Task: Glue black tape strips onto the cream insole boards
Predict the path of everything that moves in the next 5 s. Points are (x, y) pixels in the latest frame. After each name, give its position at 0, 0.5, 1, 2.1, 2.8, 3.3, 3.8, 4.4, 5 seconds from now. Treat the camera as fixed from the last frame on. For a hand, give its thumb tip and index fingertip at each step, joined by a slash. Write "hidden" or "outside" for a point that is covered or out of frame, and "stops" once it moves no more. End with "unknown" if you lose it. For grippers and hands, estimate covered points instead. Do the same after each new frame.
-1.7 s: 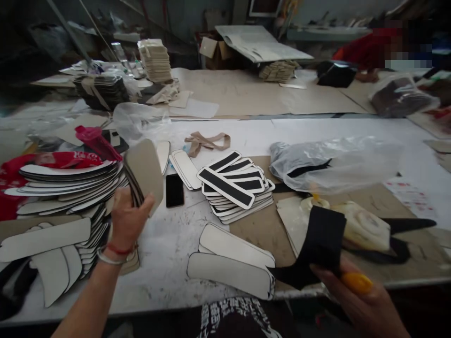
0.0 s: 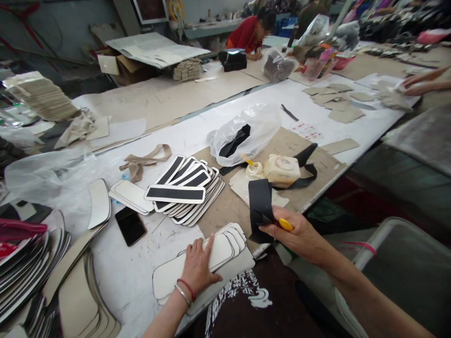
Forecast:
stack of cream insole boards: (201, 261) (212, 260) (237, 241) (239, 240) (242, 237) (233, 250) (233, 245) (232, 235) (232, 234)
cream insole board: (224, 275) (224, 275) (224, 275) hidden (218, 261) (222, 254) (227, 243) (232, 245) (234, 245)
yellow glue brush: (285, 224) (287, 209) (295, 189) (279, 191) (260, 206) (258, 213) (262, 211) (263, 212) (250, 207)
bundle of black tape strips: (261, 208) (268, 201) (278, 182) (263, 192) (260, 210) (253, 213) (256, 210) (264, 219) (244, 204)
left hand: (219, 280)/(212, 234) (229, 271)/(215, 233) (247, 259)/(228, 223) unknown
right hand: (262, 224)/(269, 232) (271, 210)/(282, 216) (283, 192)/(288, 197) (269, 200)/(275, 201) (261, 207)/(261, 209) (255, 215)/(258, 220) (258, 212)/(260, 217) (263, 212)/(262, 216) (254, 203)/(251, 205)

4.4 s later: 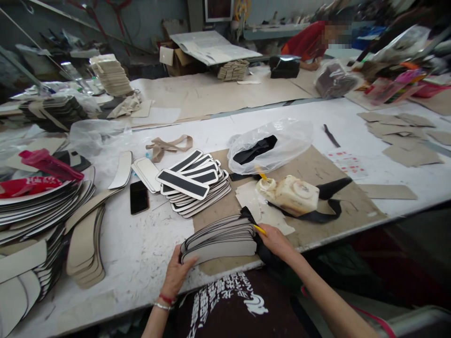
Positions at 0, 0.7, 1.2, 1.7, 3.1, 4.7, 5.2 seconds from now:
cream insole board: (219, 250) (221, 251) (225, 246) (219, 241) (224, 242) stops
yellow glue brush: (260, 230) (247, 220) (257, 212) (287, 243) (239, 234) (279, 175) (255, 228)
bundle of black tape strips: (258, 238) (242, 215) (255, 214) (282, 253) (228, 233) (171, 244) (175, 243)
left hand: (196, 255)/(191, 247) (197, 257)/(191, 244) (202, 248)/(197, 243) (199, 245)/(193, 244) (247, 235)/(244, 231) (192, 244)/(188, 247) (191, 248)/(191, 256)
right hand: (260, 231)/(257, 234) (253, 218)/(250, 219) (263, 211)/(259, 211) (286, 243)/(275, 242) (236, 230)/(234, 230) (275, 171)/(273, 176) (248, 222)/(248, 225)

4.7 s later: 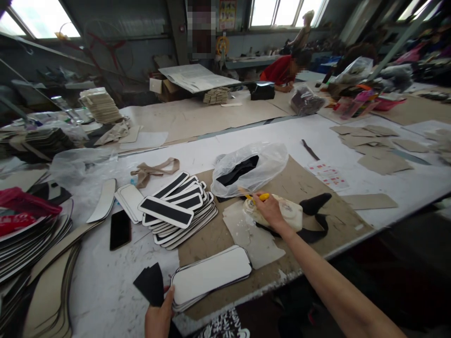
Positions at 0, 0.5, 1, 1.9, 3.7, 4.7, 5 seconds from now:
yellow glue brush: (261, 197) (236, 261) (210, 285) (219, 304) hidden (195, 301) (188, 281)
bundle of black tape strips: (151, 284) (155, 283) (159, 280) (159, 278) (131, 328) (147, 296) (156, 292)
black tape strip: hidden hidden hidden hidden hidden (187, 319) (185, 290)
left hand: (174, 283)/(171, 286) (172, 287)/(173, 297) (172, 288)/(170, 301) (174, 286)/(169, 307) outside/(168, 323) (165, 302)/(168, 300) (171, 293)/(173, 286)
right hand: (256, 194)/(256, 198) (229, 255)/(231, 256) (202, 282)/(203, 286) (219, 293)/(216, 292) unknown

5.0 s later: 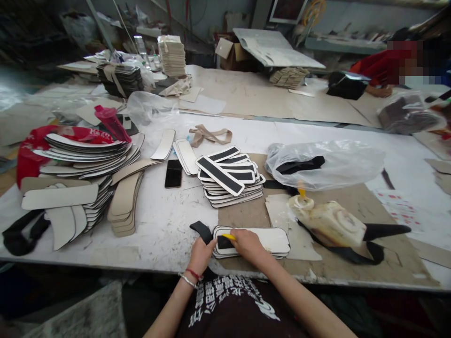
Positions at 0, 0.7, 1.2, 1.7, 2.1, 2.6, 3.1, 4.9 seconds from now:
cream insole board: (254, 240) (254, 240) (254, 240) (254, 240) (254, 240) (254, 240) (254, 238) (292, 245)
yellow glue brush: (230, 237) (227, 236) (249, 241) (283, 230) (283, 230) (293, 234) (303, 234) (335, 256)
bundle of black tape strips: (202, 232) (207, 226) (207, 226) (209, 224) (210, 225) (208, 225) (202, 228) hidden
black tape strip: (226, 242) (227, 242) (236, 242) (249, 239) (249, 239) (250, 238) (254, 238) (292, 245)
right hand: (230, 238)/(232, 239) (232, 236)/(232, 237) (250, 246)/(253, 243) (280, 233)/(282, 235) (278, 232)/(282, 234) (290, 230)/(289, 234) (290, 230)/(296, 238) (320, 251)/(310, 250)

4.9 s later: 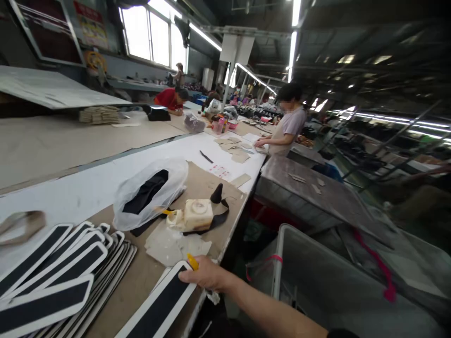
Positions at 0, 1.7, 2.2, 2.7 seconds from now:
cream insole board: (159, 306) (137, 314) outside outside
yellow glue brush: (194, 264) (171, 265) (159, 267) (161, 274)
black tape strip: (159, 306) (136, 314) outside outside
right hand: (180, 279)/(181, 280) (156, 285)/(160, 287) (143, 273)/(156, 289) (141, 300)/(157, 293)

